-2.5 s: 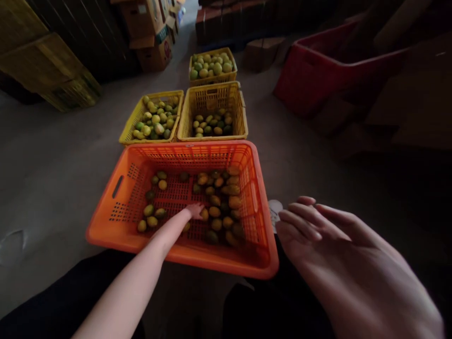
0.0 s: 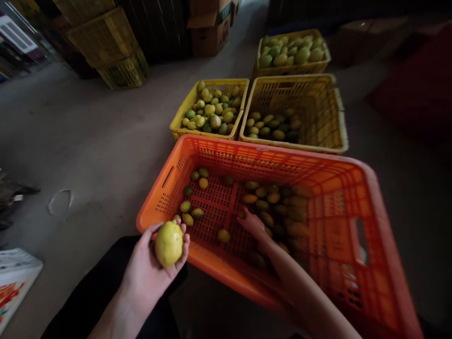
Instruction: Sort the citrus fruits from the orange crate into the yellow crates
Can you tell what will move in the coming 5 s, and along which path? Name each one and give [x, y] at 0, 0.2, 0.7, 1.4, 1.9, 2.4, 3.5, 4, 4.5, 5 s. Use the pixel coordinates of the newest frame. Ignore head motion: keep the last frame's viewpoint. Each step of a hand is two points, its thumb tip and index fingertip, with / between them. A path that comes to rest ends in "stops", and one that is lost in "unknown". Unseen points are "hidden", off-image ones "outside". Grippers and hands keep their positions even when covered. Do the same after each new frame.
yellow lemon: [169, 244] [176, 248] [189, 256] [289, 302] [281, 297] [255, 296] [256, 295] [246, 277] [246, 295] [257, 318]
green lemon: [242, 214] [246, 210] [294, 282] [392, 315] [354, 298] [322, 314] [331, 330] [296, 286] [305, 294] [326, 300]
left hand: [165, 228]/[173, 219] [172, 233]/[181, 224] [185, 236]/[207, 248] [301, 329]/[284, 272] [294, 323]/[287, 269] [237, 300]/[255, 265] [245, 307]/[254, 258] [232, 276]/[246, 235] [250, 313]/[241, 231] outside/[247, 257]
right hand: [238, 217]/[243, 208] [242, 217]/[243, 204] [288, 309]/[300, 241] outside/[370, 273] [433, 302]/[322, 246] [360, 321]/[301, 263] outside/[304, 275] [329, 279]/[275, 252] [300, 307]/[297, 247] outside/[316, 258]

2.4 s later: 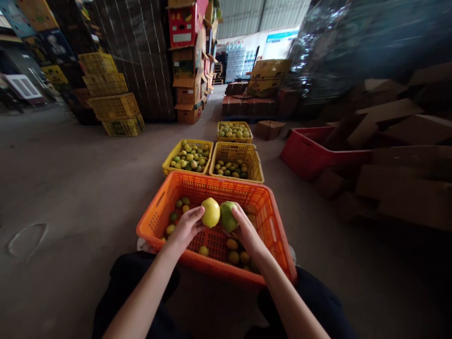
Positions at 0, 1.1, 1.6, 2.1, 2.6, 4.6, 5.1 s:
yellow lemon: [210, 213] [211, 215] [208, 214] [208, 216] [209, 211] [191, 213] [205, 214]
green lemon: [228, 216] [229, 217] [225, 217] [225, 214] [228, 209] [209, 222] [218, 220]
left hand: [204, 208]/[211, 209] [206, 213]/[211, 208] [203, 208]/[209, 203] [207, 212]/[207, 199] [211, 218]/[207, 200] [196, 208]/[196, 209] [198, 200]/[207, 204]
right hand: [233, 209]/[224, 205] [218, 223]/[225, 208] [231, 208]/[219, 209] [222, 214]/[224, 203] [226, 218]/[227, 202] [210, 221]/[206, 214] unknown

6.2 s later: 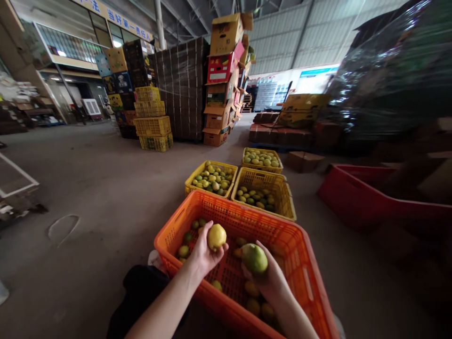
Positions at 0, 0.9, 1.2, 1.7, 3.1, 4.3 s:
yellow lemon: [216, 237] [215, 238] [216, 237] [219, 236] [202, 236] [218, 238]
green lemon: [254, 259] [256, 259] [261, 264] [262, 266] [259, 261] [260, 260]
left hand: [214, 222]/[222, 229] [211, 226]/[220, 228] [213, 227]/[224, 229] [217, 226]/[224, 229] [201, 228]/[208, 227] [214, 227]/[220, 228]
right hand: [252, 240]/[249, 247] [253, 242]/[251, 247] [256, 248]/[254, 251] [258, 257]/[257, 252] [258, 256]/[255, 250] [261, 249]/[259, 250]

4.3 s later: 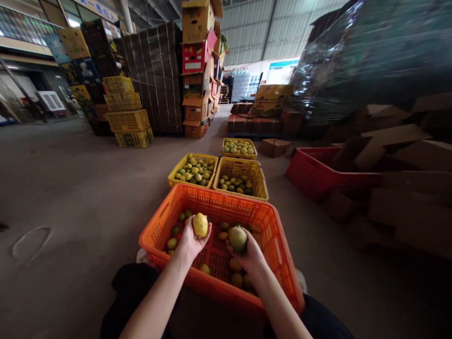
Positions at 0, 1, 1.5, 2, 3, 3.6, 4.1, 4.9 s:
yellow lemon: [200, 225] [196, 223] [197, 223] [202, 221] [204, 225] [206, 228] [204, 228] [207, 230]
left hand: [196, 216]/[202, 215] [192, 213]/[199, 215] [192, 214]/[201, 218] [202, 218]/[201, 216] [199, 214]/[210, 219] [204, 216]/[213, 222] [202, 218]/[212, 216] [204, 221]/[210, 216]
right hand: [239, 229]/[236, 230] [236, 224]/[235, 226] [235, 229]/[229, 229] [234, 229]/[229, 229] [233, 229]/[229, 230] [232, 227]/[226, 231] [232, 228]/[227, 228] [239, 227]/[235, 221]

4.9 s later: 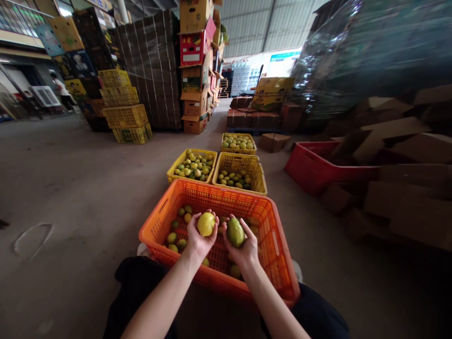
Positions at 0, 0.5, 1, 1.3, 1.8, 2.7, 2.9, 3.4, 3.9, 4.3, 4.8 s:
left hand: [203, 215]/[209, 210] [206, 217]/[211, 211] [205, 216]/[210, 209] [201, 216]/[206, 207] [201, 217]/[205, 209] [203, 217]/[206, 211] [203, 217]/[207, 211] [204, 216]/[208, 211] [198, 217]/[202, 215] [200, 216]/[204, 212] [204, 216]/[204, 219]
right hand: [237, 221]/[234, 215] [238, 225]/[232, 217] [238, 224]/[233, 215] [238, 224]/[230, 214] [238, 224]/[231, 215] [238, 224]/[232, 216] [238, 224]/[232, 216] [237, 224]/[232, 216] [231, 223]/[228, 219] [229, 223]/[227, 219] [236, 221]/[232, 225]

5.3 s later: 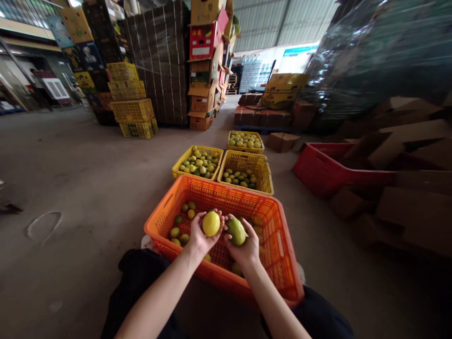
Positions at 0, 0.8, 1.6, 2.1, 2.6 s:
yellow lemon: [211, 223] [215, 225] [200, 224] [201, 224] [202, 233]
green lemon: [237, 231] [238, 231] [222, 185] [215, 165] hidden
left hand: [207, 213]/[213, 210] [213, 211]/[216, 208] [198, 215]/[199, 209] [197, 213]/[199, 207] [200, 221]/[202, 217]

